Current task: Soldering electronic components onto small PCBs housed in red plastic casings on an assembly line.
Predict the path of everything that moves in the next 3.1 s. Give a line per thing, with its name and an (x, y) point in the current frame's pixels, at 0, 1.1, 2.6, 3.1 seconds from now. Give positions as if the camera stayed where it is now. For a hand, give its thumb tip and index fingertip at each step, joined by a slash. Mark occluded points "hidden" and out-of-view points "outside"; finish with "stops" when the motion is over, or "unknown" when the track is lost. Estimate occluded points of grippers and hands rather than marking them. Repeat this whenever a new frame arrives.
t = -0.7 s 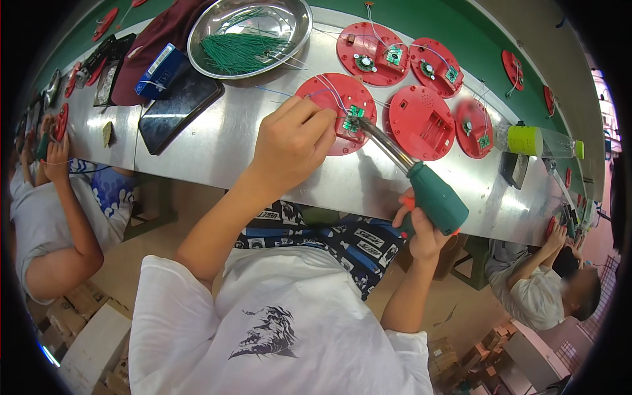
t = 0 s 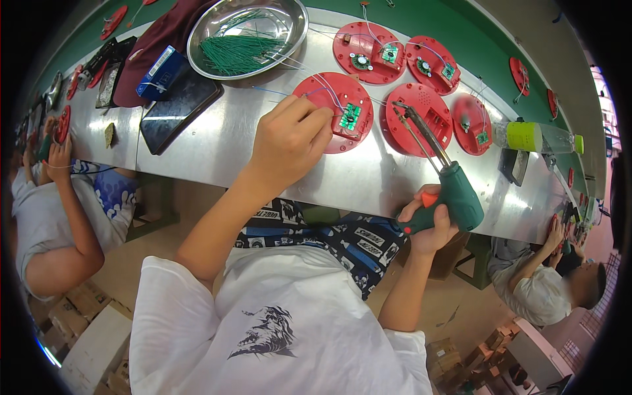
green soldering gun: (452, 188) (409, 207) (467, 185) (480, 201)
round red casing with circuit board: (333, 113) (327, 119) (330, 118) (363, 86)
thin blue wire: (288, 95) (285, 112) (288, 108) hidden
left hand: (325, 121)/(327, 116) (324, 134)/(328, 125) (326, 130)/(329, 120) (366, 91)/(394, 51)
right hand: (442, 205)/(431, 186) (387, 225)/(393, 211) (459, 199)/(451, 178) (471, 207)/(469, 190)

